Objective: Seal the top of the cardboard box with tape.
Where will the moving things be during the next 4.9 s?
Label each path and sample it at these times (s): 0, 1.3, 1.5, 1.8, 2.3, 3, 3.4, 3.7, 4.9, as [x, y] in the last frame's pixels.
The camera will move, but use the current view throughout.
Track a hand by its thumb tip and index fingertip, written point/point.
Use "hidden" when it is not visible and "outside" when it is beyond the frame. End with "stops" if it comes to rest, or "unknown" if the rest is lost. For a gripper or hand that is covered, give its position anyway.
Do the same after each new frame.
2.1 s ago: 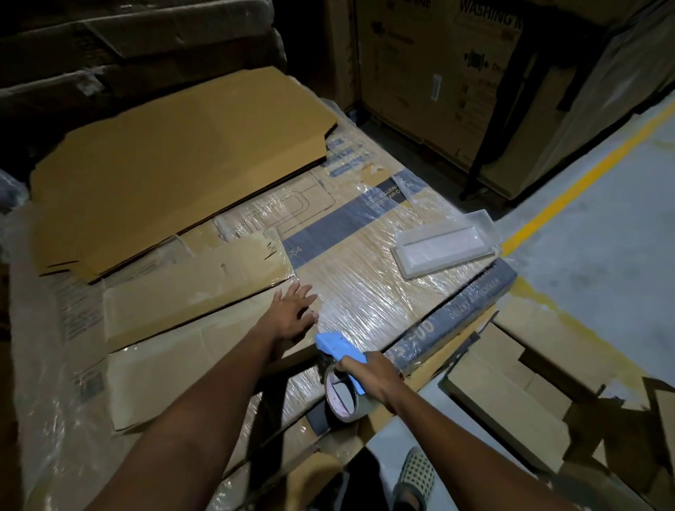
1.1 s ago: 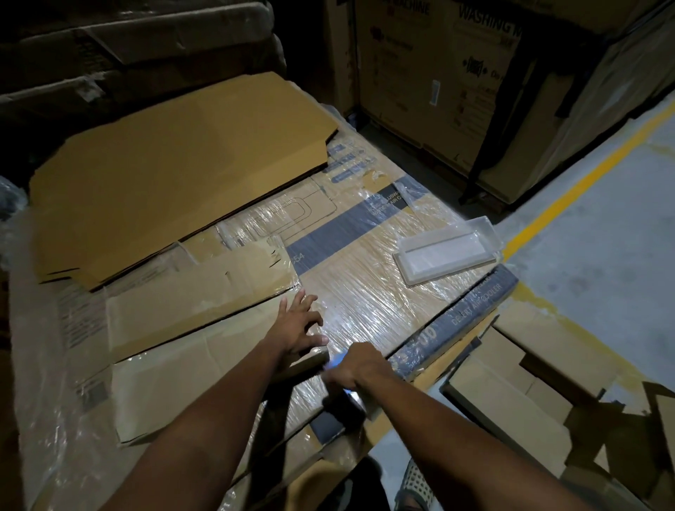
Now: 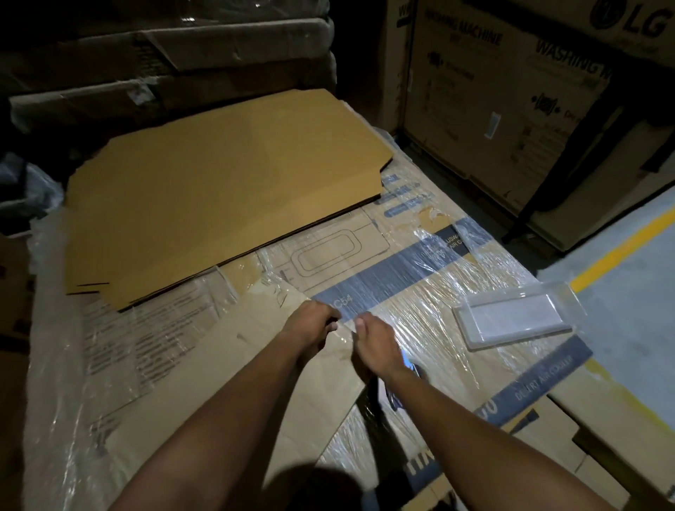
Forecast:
blue tape dispenser: [399, 385] [399, 385] [399, 385] [399, 385] [399, 385] [399, 385] [393, 371] [398, 355] outside
brown cardboard box with taped seam: [248, 395] [280, 370] [276, 372] [263, 364] [252, 347] [256, 328] stops
left hand: [333, 324]/[329, 323] [280, 287]/[243, 276] [253, 310]/[214, 295] [221, 331]/[177, 325] [213, 369]/[162, 360] [227, 373]/[182, 359] [232, 397]/[192, 376] [230, 407]/[199, 383] [179, 430]/[219, 419]
right hand: [354, 324]/[354, 327] [353, 327]/[364, 334] [329, 371]/[336, 361] [321, 353]/[336, 331] [303, 362]/[337, 332] [364, 357]/[372, 360] [381, 385]/[397, 387] [391, 345]/[401, 347] [261, 418]/[271, 419]

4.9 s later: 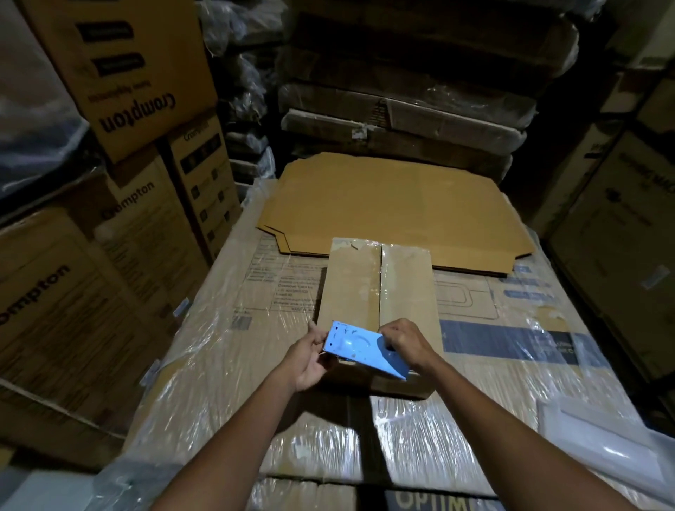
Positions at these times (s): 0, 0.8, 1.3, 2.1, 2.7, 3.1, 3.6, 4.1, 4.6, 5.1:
blue tape dispenser: [365, 351] [372, 351] [385, 355] [390, 359] [385, 358] [387, 366] [411, 366] [464, 373] [480, 372] [507, 373]
left hand: [320, 326]/[341, 338] [340, 351]/[346, 346] [311, 353]/[312, 348] [308, 349]/[312, 353] [305, 359]/[308, 354] [315, 365]/[313, 352] [315, 367]/[312, 353] [315, 368]/[310, 354] [413, 395]/[420, 343] [418, 407]/[422, 348]
right hand: [385, 342]/[394, 344] [366, 332]/[381, 354] [379, 347]/[403, 363] [385, 354]/[406, 360] [383, 351]/[406, 357] [377, 366]/[405, 366] [401, 365]/[420, 361] [447, 369]/[468, 371] [459, 371]/[474, 370] [491, 374]/[507, 378]

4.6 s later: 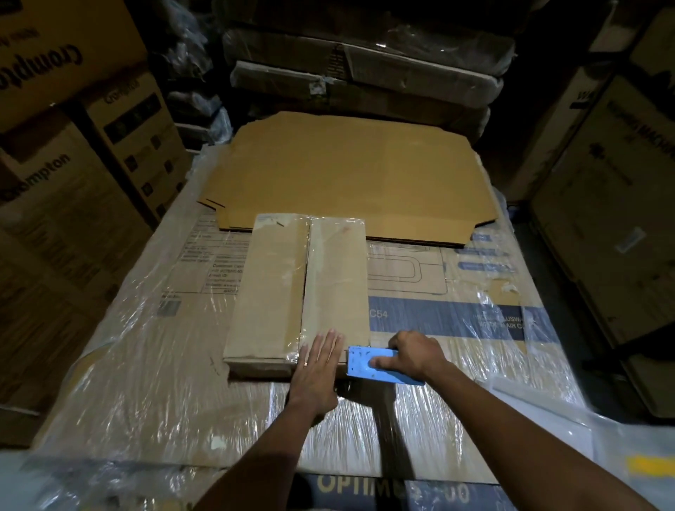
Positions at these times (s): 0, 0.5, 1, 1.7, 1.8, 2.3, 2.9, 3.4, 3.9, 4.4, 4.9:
blue tape dispenser: [380, 366] [412, 366] [407, 364] [413, 360] [413, 365] [400, 371] stops
brown cardboard box with taped seam: [304, 291] [302, 294] [302, 293] [302, 291] [302, 291] [302, 291] [301, 293] [302, 292] [300, 293] [297, 300] [287, 312]
left hand: [327, 384]/[335, 330] [332, 396]/[339, 334] [340, 397]/[340, 334] [353, 383]/[340, 334] [348, 374]/[340, 333] [333, 371]/[339, 340] [290, 373]/[292, 330] [294, 369]/[270, 333] [276, 349]/[225, 336] [248, 325]/[229, 318] [240, 305]/[218, 311]
right hand: [369, 361]/[392, 357] [405, 363]/[425, 366] [395, 355]/[418, 347] [409, 375]/[414, 372] [413, 377]/[415, 379] [354, 371]/[353, 356] [369, 367]/[357, 347] [363, 359]/[370, 333] [345, 356]/[359, 355] [333, 327]/[347, 324] [348, 319]/[344, 312]

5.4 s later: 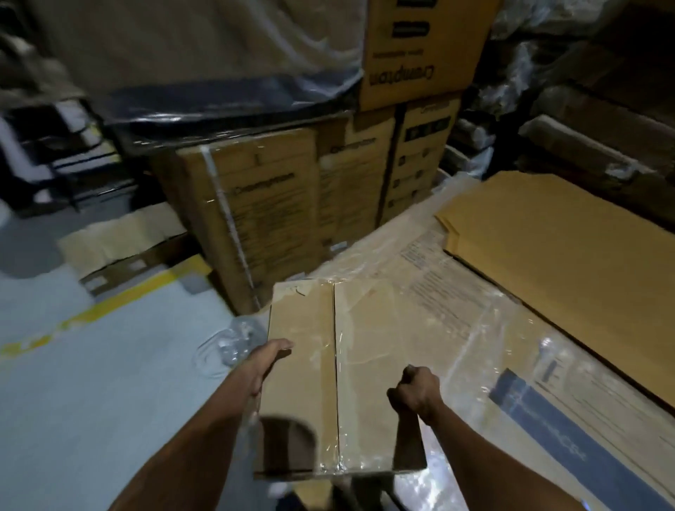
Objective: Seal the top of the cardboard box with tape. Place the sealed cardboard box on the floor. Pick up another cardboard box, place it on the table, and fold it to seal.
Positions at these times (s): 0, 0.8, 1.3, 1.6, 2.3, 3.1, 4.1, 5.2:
brown cardboard box with taped seam: [336, 376] [134, 411] [157, 416] [172, 420] [169, 425] [169, 425] hidden hidden
left hand: [294, 347]/[295, 353] [79, 422]/[78, 430] [124, 427]/[123, 432] [144, 433]/[135, 443] [151, 404]/[143, 411] [204, 332]/[208, 338] outside unknown
right hand: [396, 394]/[403, 393] [196, 391]/[198, 389] [198, 400]/[203, 400] [205, 407]/[211, 404] [182, 403]/[190, 389] [215, 352]/[236, 341] outside unknown

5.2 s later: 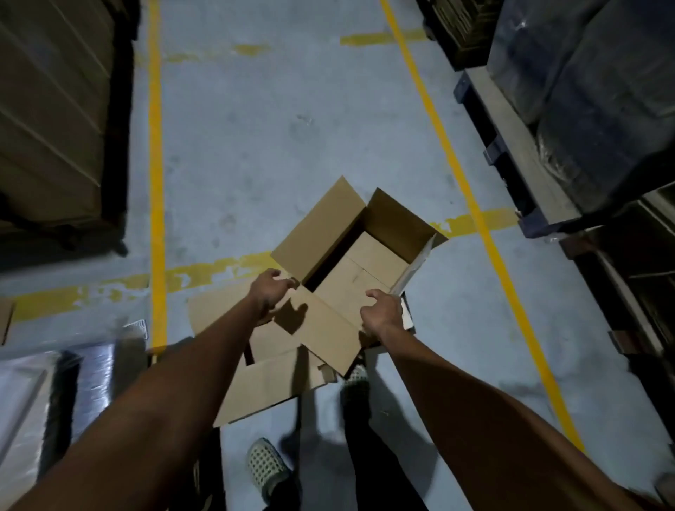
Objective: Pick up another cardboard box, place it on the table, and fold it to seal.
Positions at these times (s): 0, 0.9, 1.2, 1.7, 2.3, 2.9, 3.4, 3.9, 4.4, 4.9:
cardboard box with torn white patches: [353, 272] [375, 254] [344, 242] outside hidden hidden hidden hidden hidden hidden
left hand: [294, 284]/[282, 276] [313, 254]/[311, 258] [276, 244]/[271, 246] outside unknown
right hand: [366, 311]/[364, 292] [400, 286]/[403, 286] [383, 258]/[381, 257] [133, 307]/[141, 317] outside outside outside unknown

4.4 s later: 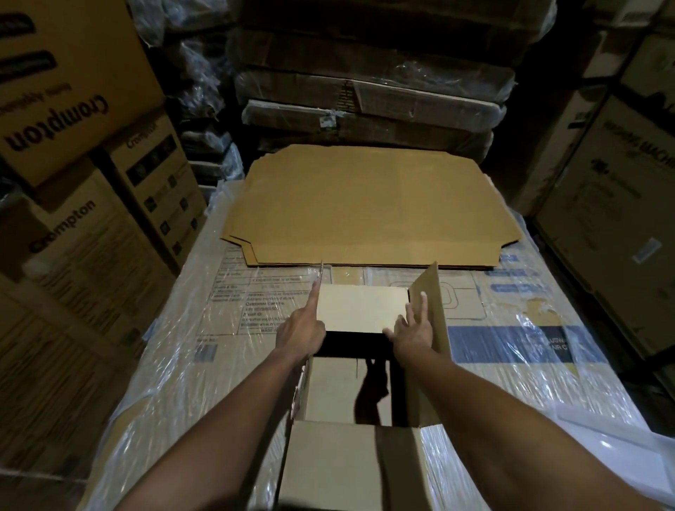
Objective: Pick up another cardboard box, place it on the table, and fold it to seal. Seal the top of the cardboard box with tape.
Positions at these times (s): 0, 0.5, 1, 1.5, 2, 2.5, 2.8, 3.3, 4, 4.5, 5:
cardboard box with torn white patches: [361, 374] [362, 382] [360, 372] [365, 362] [370, 366] [361, 363] [356, 364] [362, 367] [359, 360] stops
left hand: [314, 324]/[314, 275] [333, 328]/[324, 298] [304, 322]/[313, 302] [308, 323]/[316, 308] [335, 337]/[311, 324] [348, 354]/[340, 331] [339, 329]/[339, 320] [358, 324]/[362, 292] [336, 351]/[308, 335] [343, 351]/[306, 332] [339, 350]/[300, 332]
right hand: [396, 358]/[386, 321] [419, 414]/[391, 387] [425, 444]/[411, 433] [408, 394]/[431, 381] [426, 383]/[476, 350] [373, 378]/[388, 374] [376, 411]/[399, 385] [367, 413]/[427, 393] [393, 361]/[409, 345] [449, 382]/[465, 387] [444, 426]/[456, 429]

